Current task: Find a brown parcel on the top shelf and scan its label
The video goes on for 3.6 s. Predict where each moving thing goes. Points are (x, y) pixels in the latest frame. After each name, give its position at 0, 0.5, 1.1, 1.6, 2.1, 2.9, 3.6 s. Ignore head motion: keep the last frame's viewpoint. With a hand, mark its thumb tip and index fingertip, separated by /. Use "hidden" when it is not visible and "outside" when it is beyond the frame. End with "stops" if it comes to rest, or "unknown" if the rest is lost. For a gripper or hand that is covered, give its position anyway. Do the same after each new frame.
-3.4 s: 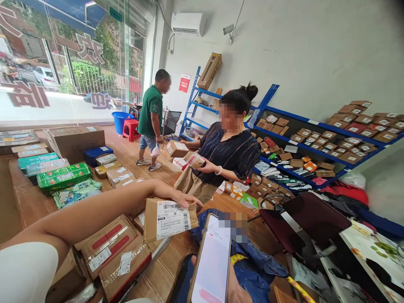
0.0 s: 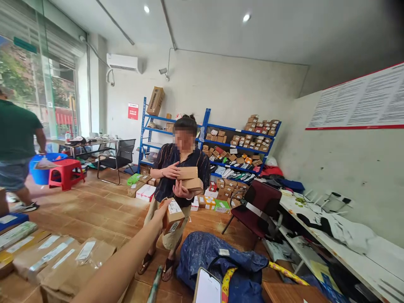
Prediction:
smartphone: hidden (211, 286) (153, 298) (69, 299) outside hidden hidden

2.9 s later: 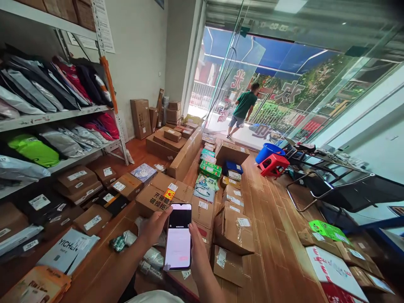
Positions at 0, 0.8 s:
smartphone: (179, 237) (127, 201)
left hand: (174, 206)/(178, 221) (123, 185)/(127, 193)
right hand: (191, 224)/(184, 219) (138, 188)/(135, 192)

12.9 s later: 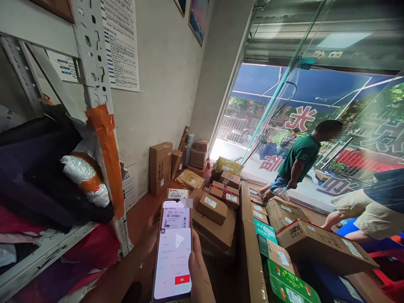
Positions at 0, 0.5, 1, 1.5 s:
smartphone: (174, 251) (178, 245) (191, 247) (206, 227)
small brown parcel with large white label: hidden hidden (165, 209) (170, 220)
right hand: (192, 248)/(186, 227) (183, 274)/(189, 226) (198, 268)/(199, 229) (204, 229)/(199, 215)

